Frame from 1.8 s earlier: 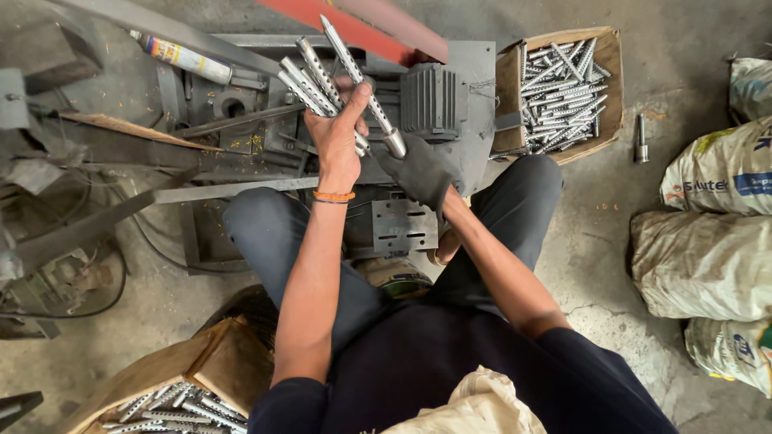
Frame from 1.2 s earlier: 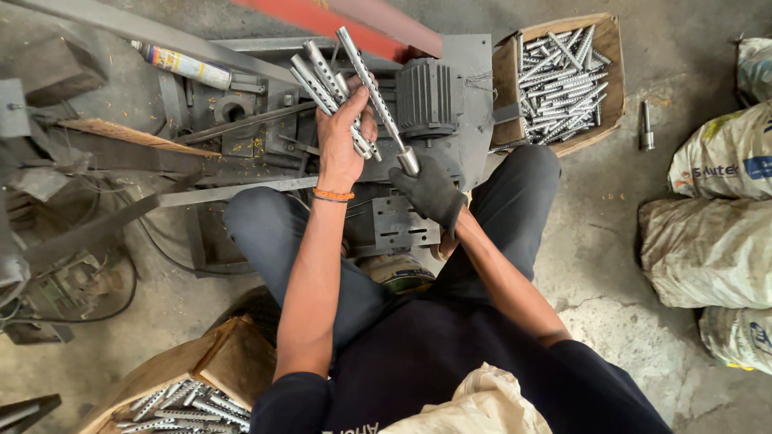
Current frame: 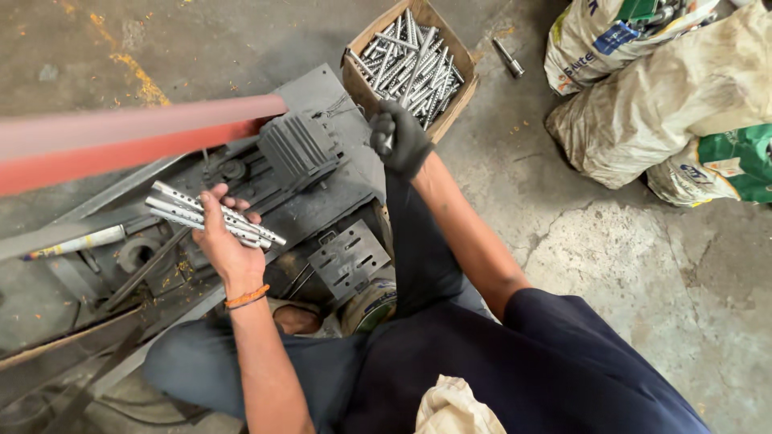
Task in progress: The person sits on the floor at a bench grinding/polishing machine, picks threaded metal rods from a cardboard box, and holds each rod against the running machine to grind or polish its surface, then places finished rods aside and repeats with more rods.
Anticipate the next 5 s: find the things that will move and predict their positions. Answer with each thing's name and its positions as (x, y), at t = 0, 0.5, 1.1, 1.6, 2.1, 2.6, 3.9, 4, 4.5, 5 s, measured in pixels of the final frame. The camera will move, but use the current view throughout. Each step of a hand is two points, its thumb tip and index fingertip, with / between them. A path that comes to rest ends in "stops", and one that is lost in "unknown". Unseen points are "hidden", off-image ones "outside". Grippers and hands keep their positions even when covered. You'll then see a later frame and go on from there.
steel mandrel rod with thick handle: (399, 111) (348, 224) (338, 236) (321, 217) (260, 169) (233, 144) (281, 131) (279, 130) (267, 130) (252, 113)
bunch of perforated metal tubes: (211, 217) (196, 224) (154, 244) (215, 211) (184, 207) (211, 191) (272, 162) (270, 161) (257, 161) (240, 144)
perforated metal tube: hidden hidden (187, 222) (223, 191) (220, 135) (198, 109) (253, 100) (251, 99) (240, 99) (225, 81)
left hand: (204, 195)/(222, 188) (163, 216)/(173, 195) (115, 239)/(115, 221) (216, 188)/(228, 175) (183, 181)/(201, 184) (224, 167)/(229, 170) (285, 145)/(289, 156) (283, 145)/(286, 155) (272, 145)/(277, 154) (254, 127)/(261, 138)
right hand: (378, 98)/(387, 110) (356, 240)/(366, 251) (357, 256)/(367, 264) (332, 246)/(345, 239) (254, 190)/(270, 192) (222, 168)/(240, 177) (280, 157)/(288, 163) (280, 165)/(290, 170) (271, 160)/(281, 166) (253, 142)/(263, 147)

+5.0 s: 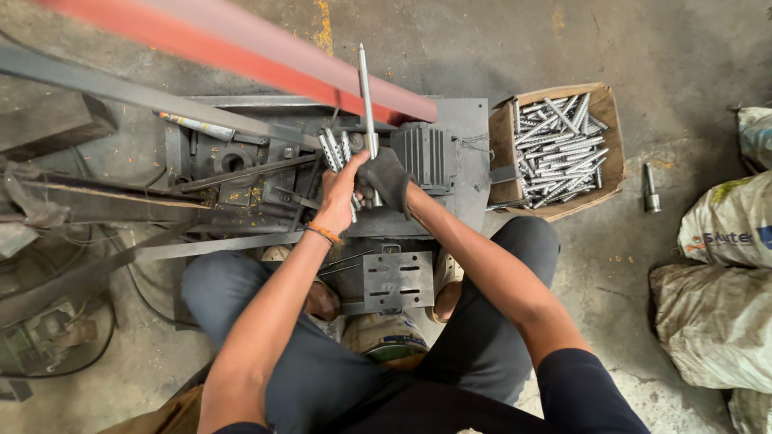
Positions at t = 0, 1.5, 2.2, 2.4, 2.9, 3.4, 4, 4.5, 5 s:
steel mandrel rod with thick handle: (372, 137) (370, 88) (368, 84) (371, 86) (372, 86) (374, 89) (365, 102) (371, 145) (366, 156)
bunch of perforated metal tubes: (339, 162) (337, 126) (332, 123) (335, 123) (335, 122) (337, 124) (332, 150) (341, 195) (333, 192)
perforated metal tube: (367, 93) (368, 42) (368, 38) (373, 40) (375, 41) (380, 44) (361, 55) (363, 102) (344, 104)
left hand: (365, 154)/(363, 166) (361, 115)/(356, 135) (362, 119)/(353, 120) (364, 120)/(354, 118) (364, 121)/(355, 117) (365, 124)/(355, 118) (362, 144)/(350, 139) (370, 187)/(359, 178) (360, 190)/(355, 189)
right hand: (353, 166)/(359, 177) (354, 112)/(352, 132) (349, 108)/(349, 118) (351, 107)/(350, 119) (349, 106)/(350, 118) (353, 107)/(350, 119) (348, 124)/(347, 138) (359, 180)/(356, 185) (355, 191)/(349, 188)

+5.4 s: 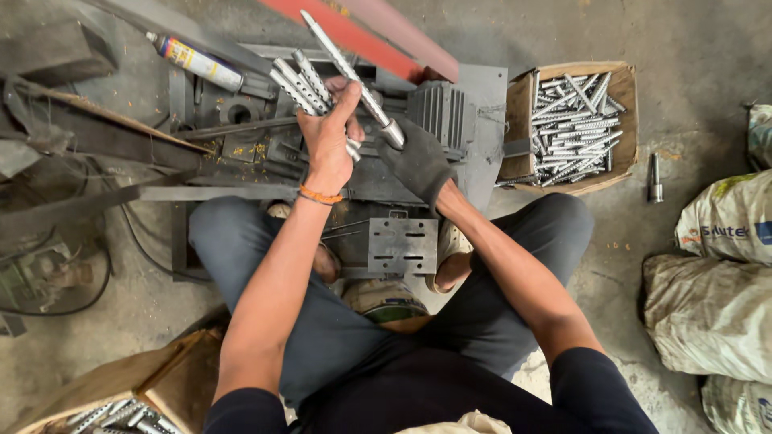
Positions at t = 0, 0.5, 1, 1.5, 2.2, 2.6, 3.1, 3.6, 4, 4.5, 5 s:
steel mandrel rod with thick handle: (387, 127) (411, 172) (426, 167) (405, 106) (404, 102) (407, 96) (405, 94) (390, 174) (483, 180) (564, 165) (434, 253)
bunch of perforated metal tubes: (314, 99) (345, 117) (369, 129) (375, 133) (373, 132) (377, 125) (366, 114) (326, 116) (326, 153) (323, 139) (292, 140)
perforated metal tube: (346, 70) (388, 113) (414, 109) (401, 57) (402, 53) (406, 47) (390, 33) (370, 109) (496, 129) (605, 126) hidden
left hand: (353, 85)/(346, 82) (392, 120)/(384, 112) (408, 132)/(403, 127) (400, 123)/(398, 137) (399, 123)/(396, 133) (402, 116)/(398, 128) (402, 112)/(396, 119) (367, 118)/(370, 110) (352, 141)/(353, 139) (317, 109)/(344, 113) (279, 109)/(309, 104)
right hand: (380, 142)/(390, 132) (395, 195)/(410, 207) (409, 187)/(413, 194) (384, 127)/(389, 141) (384, 132)/(391, 146) (387, 128)/(393, 139) (394, 129)/(392, 130) (384, 209)/(394, 209) (462, 203)/(471, 224) (533, 173)/(530, 170) (423, 293)/(433, 297)

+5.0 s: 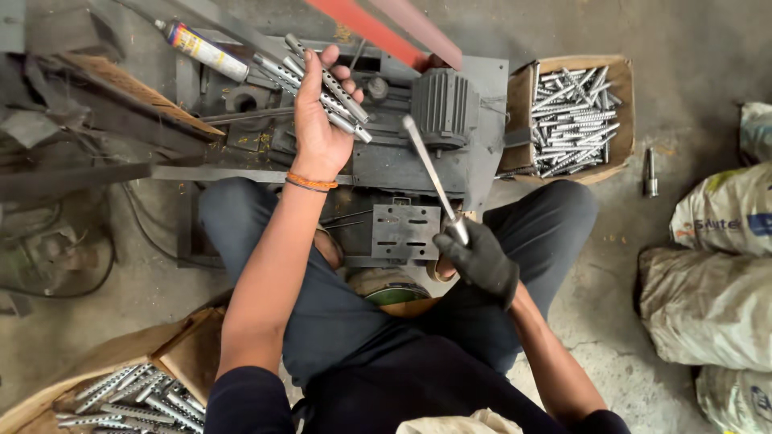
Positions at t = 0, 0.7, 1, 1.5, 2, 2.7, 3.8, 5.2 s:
steel mandrel rod with thick handle: (444, 201) (424, 137) (416, 78) (427, 63) (431, 62) (424, 40) (428, 4) outside
bunch of perforated metal tubes: (316, 89) (380, 104) (360, 90) (406, 87) (403, 87) (394, 65) (400, 25) (392, 5)
perforated metal tube: (328, 80) (411, 82) (408, 30) (427, 15) (431, 16) outside outside outside
left hand: (306, 57)/(332, 56) (409, 107)/(414, 112) (388, 78)/(387, 89) (422, 69)/(429, 87) (425, 77)/(419, 94) (417, 56)/(414, 76) (423, 11)/(416, 37) outside/(402, 18)
right hand: (434, 237)/(442, 243) (409, 160)/(406, 157) (399, 96)/(408, 111) (410, 85)/(415, 101) (413, 87)/(415, 102) (406, 65)/(409, 82) (408, 26)/(413, 39) outside/(400, 12)

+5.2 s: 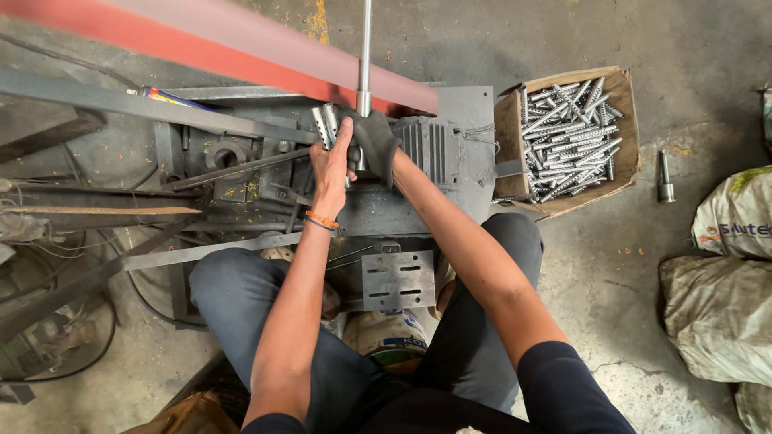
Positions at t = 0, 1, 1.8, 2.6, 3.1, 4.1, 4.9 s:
steel mandrel rod with thick handle: (363, 93) (366, 93) (373, 151) (347, 258) (344, 253) (363, 263) (373, 187)
bunch of perforated metal tubes: (329, 136) (329, 135) (341, 206) (249, 261) (123, 254) (302, 219) (349, 233)
perforated metal tube: (365, 43) (373, 43) (367, 103) (254, 219) (130, 217) (326, 211) (364, 141)
left hand: (347, 117)/(345, 142) (349, 117)/(340, 140) (358, 184)/(361, 200) (258, 243)/(254, 221) (138, 213)/(149, 227) (354, 221)/(334, 226) (371, 214)/(371, 229)
right hand: (346, 114)/(345, 131) (342, 114)/(342, 127) (357, 194)/(360, 194) (350, 292)/(363, 279) (371, 283)/(384, 284) (350, 286)/(375, 302) (358, 222)/(367, 234)

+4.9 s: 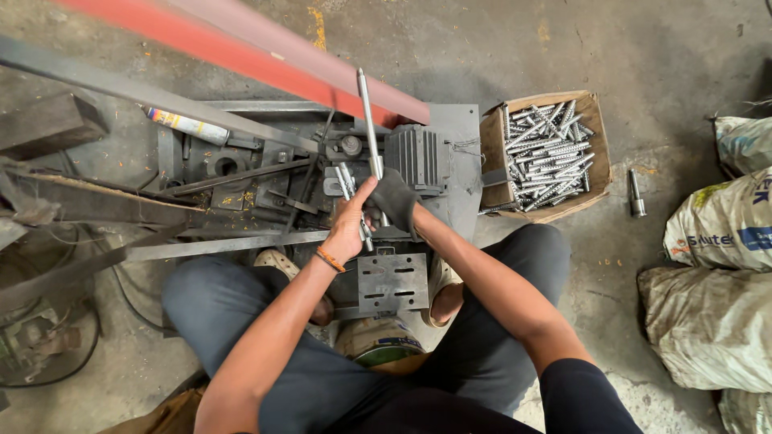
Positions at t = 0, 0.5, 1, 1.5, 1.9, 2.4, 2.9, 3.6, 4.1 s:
steel mandrel rod with thick handle: (375, 158) (368, 137) (366, 108) (367, 93) (366, 84) (363, 82) (373, 123) (510, 193) (390, 278)
bunch of perforated metal tubes: (352, 199) (341, 179) (338, 142) (337, 125) (332, 122) (327, 119) (346, 174) (293, 194) (268, 185)
perforated metal tube: (368, 116) (364, 94) (364, 63) (368, 47) (373, 40) (368, 38) (366, 70) (554, 163) hidden
left hand: (373, 180)/(372, 197) (363, 161)/(360, 178) (358, 126)/(353, 156) (357, 107)/(347, 139) (354, 104)/(340, 126) (349, 102)/(339, 126) (359, 148)/(361, 175) (282, 174)/(293, 174) (249, 169)/(265, 156)
right hand: (361, 189)/(369, 201) (351, 165)/(360, 179) (346, 137)/(355, 147) (346, 116)/(353, 128) (344, 107)/(345, 117) (342, 101)/(341, 113) (353, 150)/(356, 164) (462, 207)/(464, 202) (396, 310)/(400, 302)

